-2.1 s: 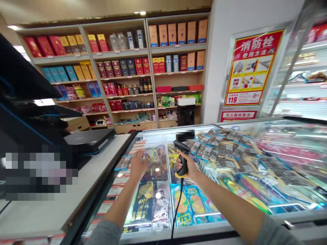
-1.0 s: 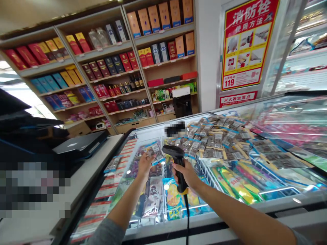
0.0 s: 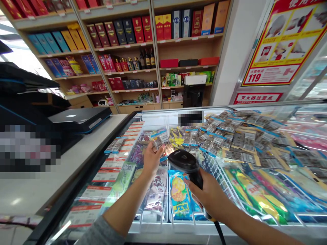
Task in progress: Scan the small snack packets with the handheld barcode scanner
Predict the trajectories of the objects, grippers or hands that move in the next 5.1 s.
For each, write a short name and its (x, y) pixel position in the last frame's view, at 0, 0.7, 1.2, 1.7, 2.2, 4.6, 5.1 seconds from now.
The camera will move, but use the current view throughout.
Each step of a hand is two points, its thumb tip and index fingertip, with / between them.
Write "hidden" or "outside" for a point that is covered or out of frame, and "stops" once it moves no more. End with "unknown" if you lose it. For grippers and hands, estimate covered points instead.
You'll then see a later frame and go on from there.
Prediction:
black and yellow barcode scanner: (189, 168) (190, 169) (189, 168) (190, 166) (133, 165) (176, 151) (122, 164)
small blue-edged snack packet: (162, 142) (161, 142) (160, 142) (159, 142) hidden (112, 147) (112, 147)
small blue-edged snack packet: hidden hidden hidden hidden hidden (154, 134) (101, 160)
right hand: (184, 180)/(185, 180) (184, 180)/(187, 181) (184, 182)/(186, 181) (183, 177)/(187, 179) (123, 163)/(130, 163) (171, 161)/(175, 159) (115, 160)/(120, 165)

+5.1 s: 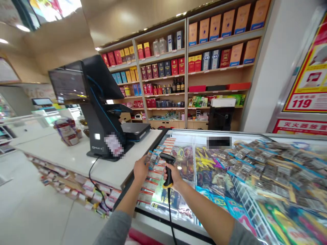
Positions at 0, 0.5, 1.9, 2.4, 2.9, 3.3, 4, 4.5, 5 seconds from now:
black and yellow barcode scanner: (168, 166) (204, 161) (210, 158) (200, 161) (197, 159) (167, 166) (227, 158) (281, 169) (281, 168)
small blue-edged snack packet: hidden hidden (187, 147) (184, 147) (181, 147) (154, 163) (159, 156) stops
small blue-edged snack packet: hidden hidden hidden hidden hidden hidden hidden (258, 154) (249, 152)
left hand: (148, 161)/(148, 155) (175, 161)/(177, 156) (187, 148)/(185, 147) unknown
right hand: (164, 162)/(167, 167) (200, 158)/(200, 160) (206, 158)/(207, 159) (197, 167)/(199, 168) (192, 165)/(194, 165) (164, 163)/(166, 166) (222, 156)/(223, 157) (281, 162)/(278, 169) (276, 162)/(275, 167)

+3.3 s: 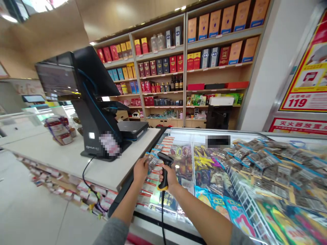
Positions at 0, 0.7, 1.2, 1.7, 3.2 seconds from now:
black and yellow barcode scanner: (166, 167) (227, 158) (282, 168) (282, 168) (205, 165)
small blue-edged snack packet: (152, 163) (157, 156) stops
small blue-edged snack packet: hidden hidden (258, 153) (249, 151) (184, 148)
left hand: (149, 161)/(150, 156) (194, 154)/(198, 149) (257, 156)/(256, 151) (246, 150)/(243, 148) (182, 150)/(180, 149)
right hand: (162, 163)/(164, 167) (222, 156)/(223, 157) (282, 162)/(278, 169) (278, 162)/(275, 166) (200, 171)/(202, 171)

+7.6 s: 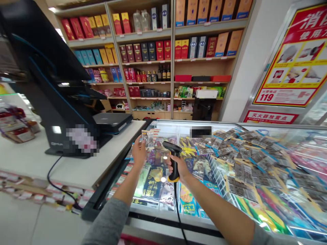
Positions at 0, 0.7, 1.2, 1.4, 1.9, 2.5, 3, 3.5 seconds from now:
black and yellow barcode scanner: (173, 156) (157, 160) (239, 162) (264, 169) (270, 173) (197, 157) (190, 162) (186, 162)
small tan-edged snack packet: hidden (138, 148) (131, 156) stops
small tan-edged snack packet: hidden hidden hidden hidden (243, 174) (177, 144) (174, 144) (165, 144)
right hand: (169, 155)/(169, 156) (153, 156)/(155, 159) (234, 158)/(234, 159) (258, 164)/(257, 166) (265, 167)/(262, 170) (192, 158)/(194, 158) (187, 168)/(188, 169) (181, 163)/(183, 164)

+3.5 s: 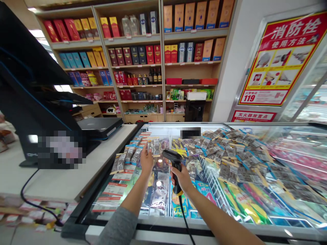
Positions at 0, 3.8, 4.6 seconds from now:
black and yellow barcode scanner: (175, 164) (173, 161) (154, 162)
small tan-edged snack packet: (154, 148) (129, 158) (129, 158)
right hand: (169, 166)/(173, 166) (167, 166)/(170, 165) (150, 160)/(153, 161)

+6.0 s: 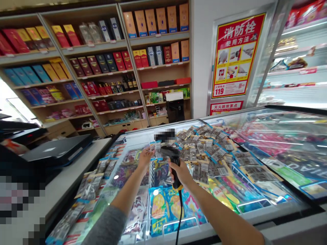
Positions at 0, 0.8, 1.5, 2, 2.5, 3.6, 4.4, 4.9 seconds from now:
black and yellow barcode scanner: (173, 159) (159, 175) (105, 189) (115, 185) (181, 158) (161, 170) (162, 169) (136, 172)
small blue-edged snack packet: (156, 150) (140, 159) (89, 187) (96, 182) (104, 176) (104, 176) (104, 176) hidden
small blue-edged snack packet: hidden hidden hidden hidden (165, 157) hidden (145, 157) (114, 163)
left hand: (156, 150)/(153, 149) (142, 161)/(140, 158) (88, 190)/(87, 180) (100, 174)/(99, 165) (157, 158)/(162, 154) unknown
right hand: (168, 162)/(170, 161) (156, 184)/(161, 184) (96, 195)/(105, 191) (108, 186)/(115, 185) (175, 157)/(178, 157) (159, 180)/(162, 180) (158, 178)/(161, 180) (129, 181)/(134, 178)

